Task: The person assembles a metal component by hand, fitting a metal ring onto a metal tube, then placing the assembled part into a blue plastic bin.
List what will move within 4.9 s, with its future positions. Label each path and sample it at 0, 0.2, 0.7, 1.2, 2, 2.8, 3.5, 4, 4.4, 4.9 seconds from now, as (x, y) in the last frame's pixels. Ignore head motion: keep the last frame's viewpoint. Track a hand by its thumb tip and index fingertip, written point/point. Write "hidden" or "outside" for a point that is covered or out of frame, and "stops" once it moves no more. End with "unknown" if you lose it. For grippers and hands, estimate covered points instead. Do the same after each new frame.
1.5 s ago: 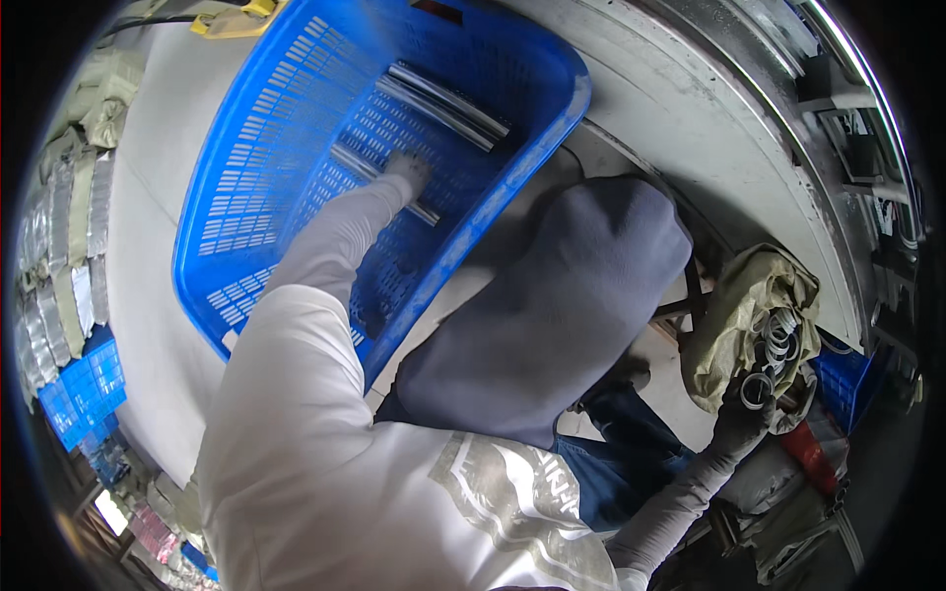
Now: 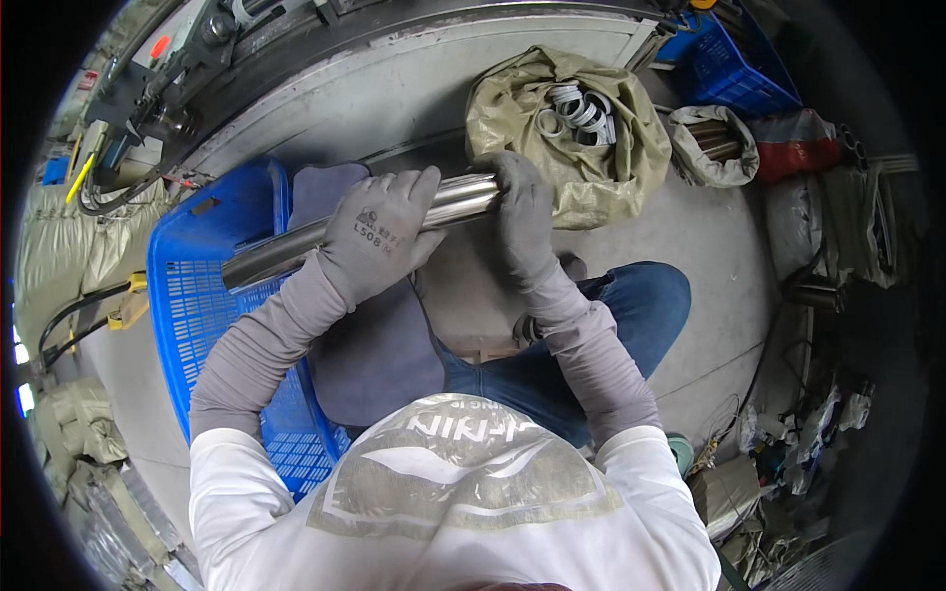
shiny steel tube: (362, 229) (366, 226) (243, 98) (369, 212) (339, 237) (348, 208) (349, 218) (317, 69) outside outside
silver metal ring: (494, 192) (495, 187) (404, 173) (235, 293) (234, 297) (226, 286) (226, 288) (169, 165) (229, 3) (233, 12)
silver metal ring: hidden hidden hidden hidden (577, 149) (489, 146) (498, 161) (519, 23) outside outside
silver metal ring: hidden hidden hidden hidden hidden hidden (564, 99) (547, 140) (530, 182) (540, 176)
left hand: (434, 232)/(430, 174) (435, 222)/(440, 160) (247, 86)/(280, 51) (396, 228)/(382, 194) (431, 223)/(414, 198) (373, 232)/(361, 183) (378, 239)/(367, 194) (344, 94)/(341, 31) outside outside
right hand: (492, 174)/(483, 163) (494, 165)/(482, 158) (507, 125)/(513, 117) (540, 141)/(547, 132) (538, 155)/(526, 133) (590, 132)/(604, 110) (570, 130)/(594, 103) (555, 196)/(571, 183) (522, 201)/(527, 168) (533, 190)/(542, 153)

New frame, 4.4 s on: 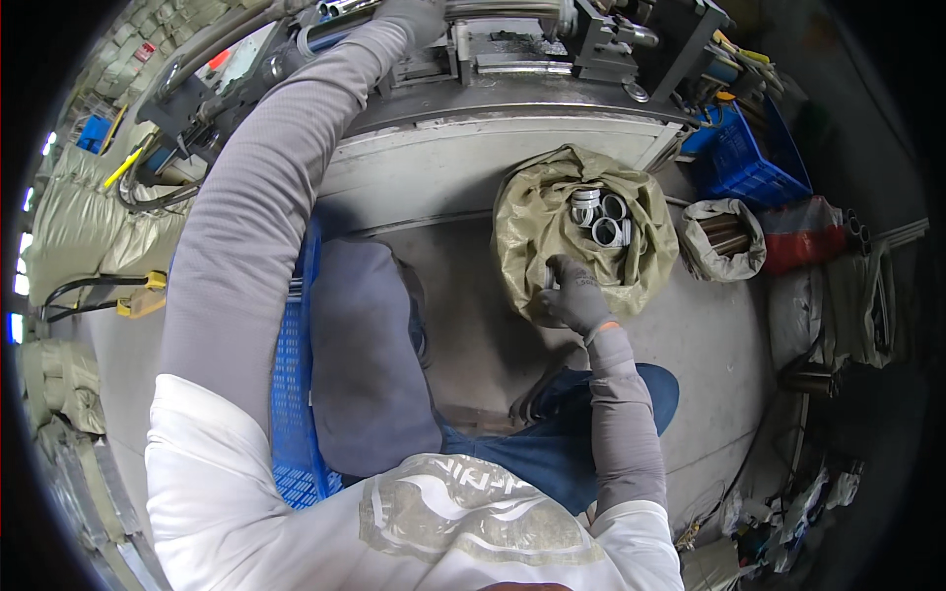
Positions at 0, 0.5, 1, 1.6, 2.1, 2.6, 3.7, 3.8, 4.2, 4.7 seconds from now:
shiny steel tube: (432, 7) (431, 13) (424, 28) (400, 30) stops
shiny steel tube: (283, 298) (283, 298) (283, 298) (283, 298) (330, 339) (273, 270) (474, 243) (466, 238) (466, 232) (431, 302)
silver metal ring: (554, 278) (564, 275) (565, 267) (603, 248) (582, 236) (550, 252) (587, 266) (563, 270) (439, 292) (275, 326)
left hand: (436, 22)/outside (437, 15)/outside (472, 60)/(488, 19) (319, 326)/(319, 317) (375, 333)/(371, 333) (297, 293)/(285, 260) (447, 305)/(452, 264) (422, 257)/(430, 227) (423, 236)/(415, 183) (422, 294)/(424, 257)
right hand: (544, 295)/(553, 263) (556, 288)/(569, 253) (565, 289)/(573, 251) (602, 255)/(603, 239) (579, 240)/(579, 221) (561, 230)/(538, 217) (540, 258)/(561, 236) (531, 260)/(565, 232) (595, 219)/(609, 197) (606, 235)/(601, 217)

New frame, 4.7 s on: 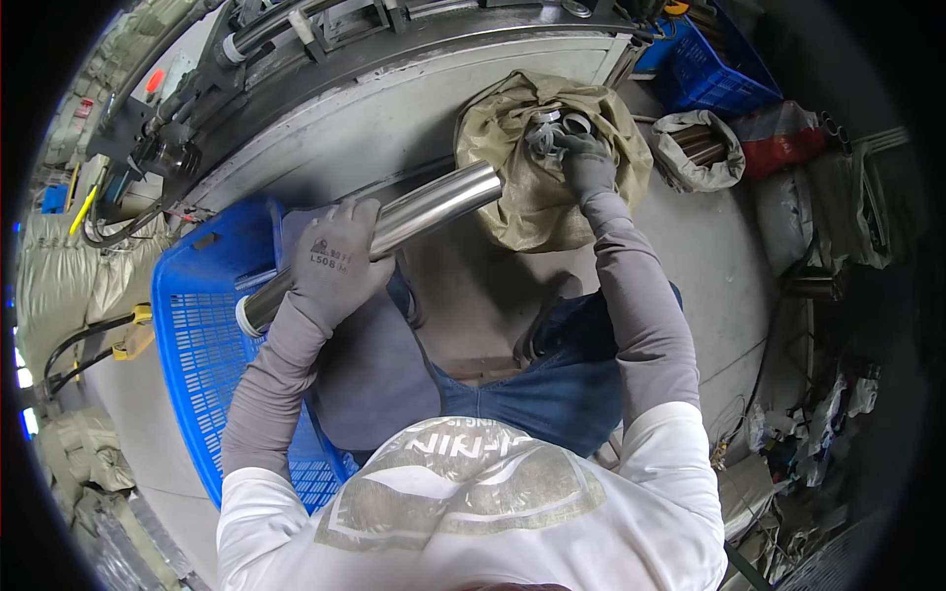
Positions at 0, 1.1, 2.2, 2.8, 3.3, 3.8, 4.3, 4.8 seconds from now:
shiny steel tube: (370, 236) (382, 243) (384, 245) (385, 242) (382, 238) (398, 236) (390, 244) (343, 202)
silver metal ring: (245, 316) (249, 307) (251, 306) (251, 304) (251, 302) (253, 294) (251, 294) (212, 265)
silver metal ring: (573, 127) (519, 190) (553, 165) (522, 171) (515, 193) (545, 192) (520, 201) (489, 152)
left hand: (384, 247)/(377, 209) (396, 259)/(391, 216) (393, 261)/(390, 217) (392, 257)/(389, 214) (394, 255)/(389, 212) (408, 255)/(402, 205) (411, 258)/(398, 222) (338, 232)/(339, 173)
right hand: (568, 156)/(560, 139) (508, 194)/(494, 162) (559, 149)/(553, 131) (518, 170)/(519, 159) (510, 192)/(498, 157) (512, 204)/(515, 168) (516, 198)/(505, 170) (574, 160)/(577, 139)

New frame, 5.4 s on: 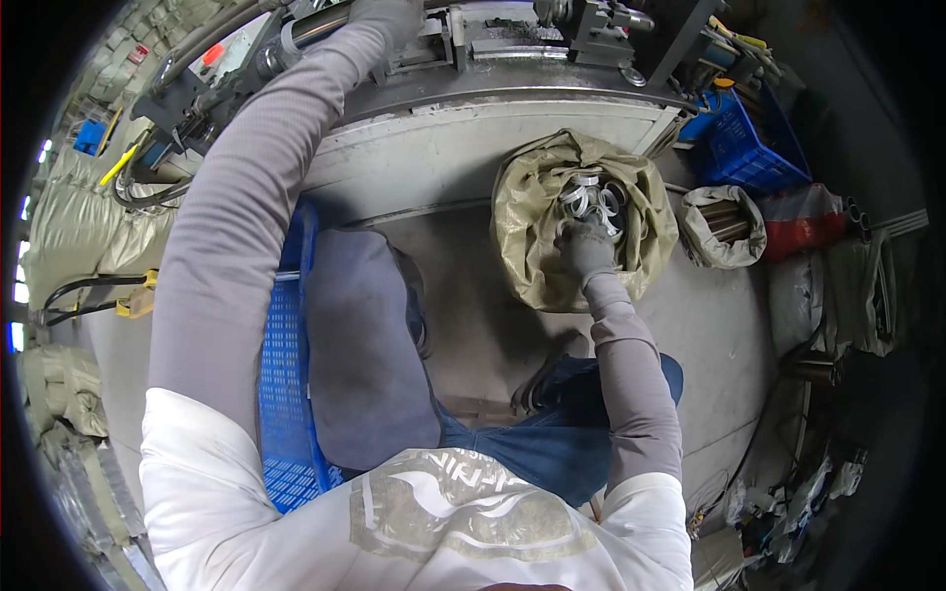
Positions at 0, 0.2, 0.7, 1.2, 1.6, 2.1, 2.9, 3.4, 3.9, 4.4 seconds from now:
shiny steel tube: (392, 9) (371, 12) (371, 34) stops
shiny steel tube: hidden hidden hidden (290, 285) (338, 328) (273, 267) (384, 281) (417, 198) (398, 239) (383, 273)
silver metal ring: (290, 38) (284, 50) hidden hidden hidden hidden (307, 48) stops
silver metal ring: hidden (577, 211) (559, 204) (548, 218) (503, 206) (522, 228) (504, 259) (573, 242) (261, 296) (255, 323)
left hand: (417, 12)/outside (399, 20)/outside (313, 188)/(317, 171) (312, 283)/(311, 279) (347, 328)/(338, 324) (287, 286)/(274, 260) (447, 286)/(438, 254) (429, 289)/(424, 260) (410, 250)/(413, 198) (409, 279)/(409, 237)
right hand: (558, 242)/(569, 237) (572, 222)/(580, 218) (584, 210)/(579, 196) (579, 238)/(584, 207) (550, 227)/(559, 195) (522, 227)/(524, 203) (507, 240)/(489, 228) (543, 240)/(559, 214) (591, 215)/(595, 192) (584, 216)/(596, 223)

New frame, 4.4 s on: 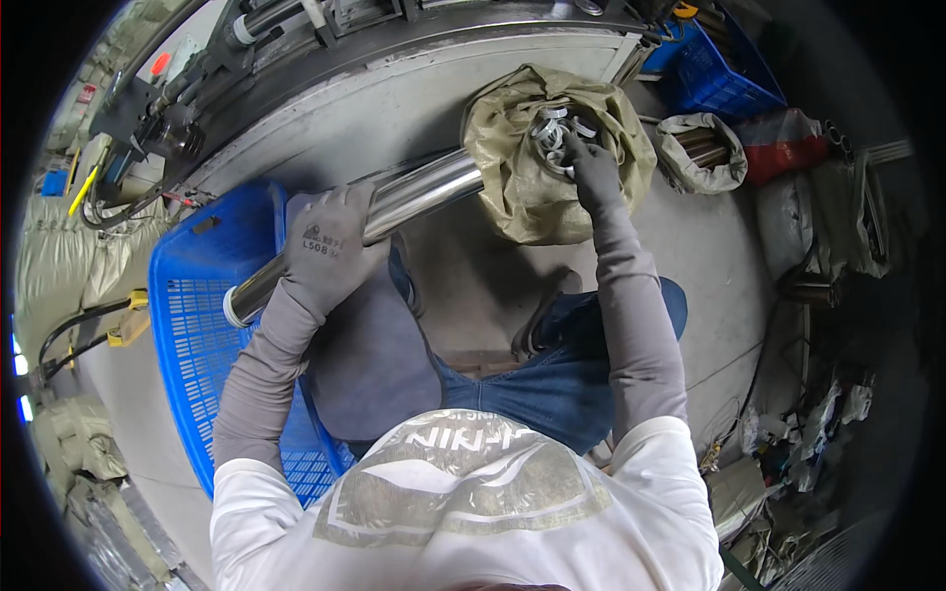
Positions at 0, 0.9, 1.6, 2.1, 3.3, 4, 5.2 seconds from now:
shiny steel tube: (352, 229) (371, 226) (378, 226) (383, 227) outside outside outside
gray cloth pad: (367, 347) (367, 347) (367, 347) (367, 347) (367, 347) (367, 347) (633, 339)
silver metal ring: (232, 306) (239, 291) (241, 287) (242, 283) (206, 84) (240, 27) (240, 27)
silver metal ring: hidden (537, 174) (516, 182) (507, 162) outside outside outside
left hand: (379, 231)/(374, 188) (395, 239)/(392, 191) (398, 238)/(395, 194) (402, 239)/(401, 197) (361, 18)/outside (415, 66)/(408, 19) (573, 275)/(572, 257)
right hand: (556, 150)/(570, 156) (546, 146)/(516, 140) (504, 184)/(498, 143) (516, 162)/(513, 155) (619, 151)/(603, 130) (586, 162)/(580, 151) (643, 280)/(626, 268)

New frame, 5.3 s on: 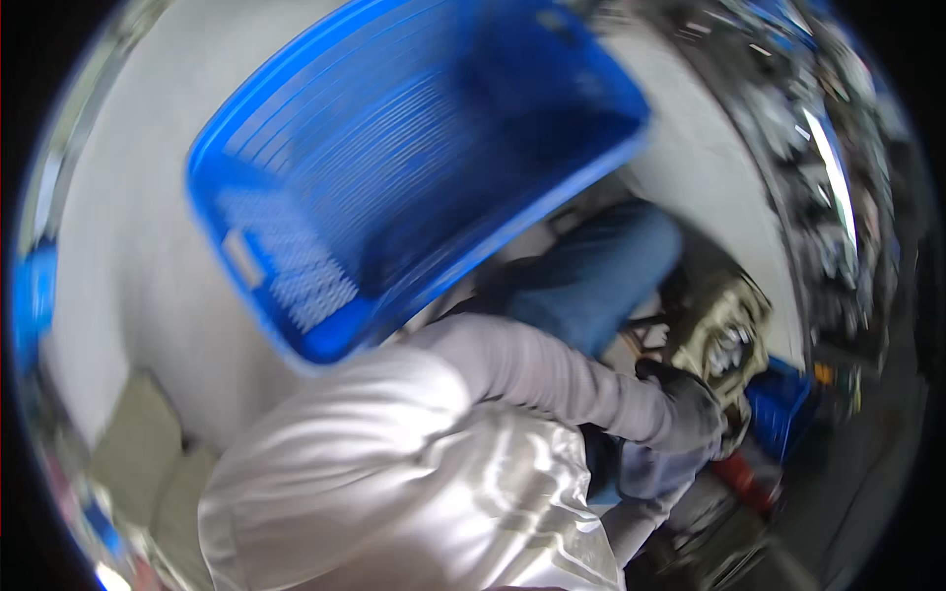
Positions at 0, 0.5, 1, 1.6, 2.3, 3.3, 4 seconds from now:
gray cloth pad: (658, 458) (716, 380) (691, 380) (650, 303) (668, 271) (678, 274) (679, 278)
left hand: (704, 428)/(715, 421) (713, 416)/(736, 397) (642, 361)/(654, 345) (651, 298)/(657, 295) (672, 265)/(668, 262) (677, 274)/(676, 267) (682, 275)/(680, 269)
right hand: (645, 449)/(641, 430) (689, 423)/(678, 389) (687, 388)/(695, 374) (739, 372)/(741, 372) (722, 299)/(731, 313) (724, 334)/(735, 323) (705, 341)/(726, 331)

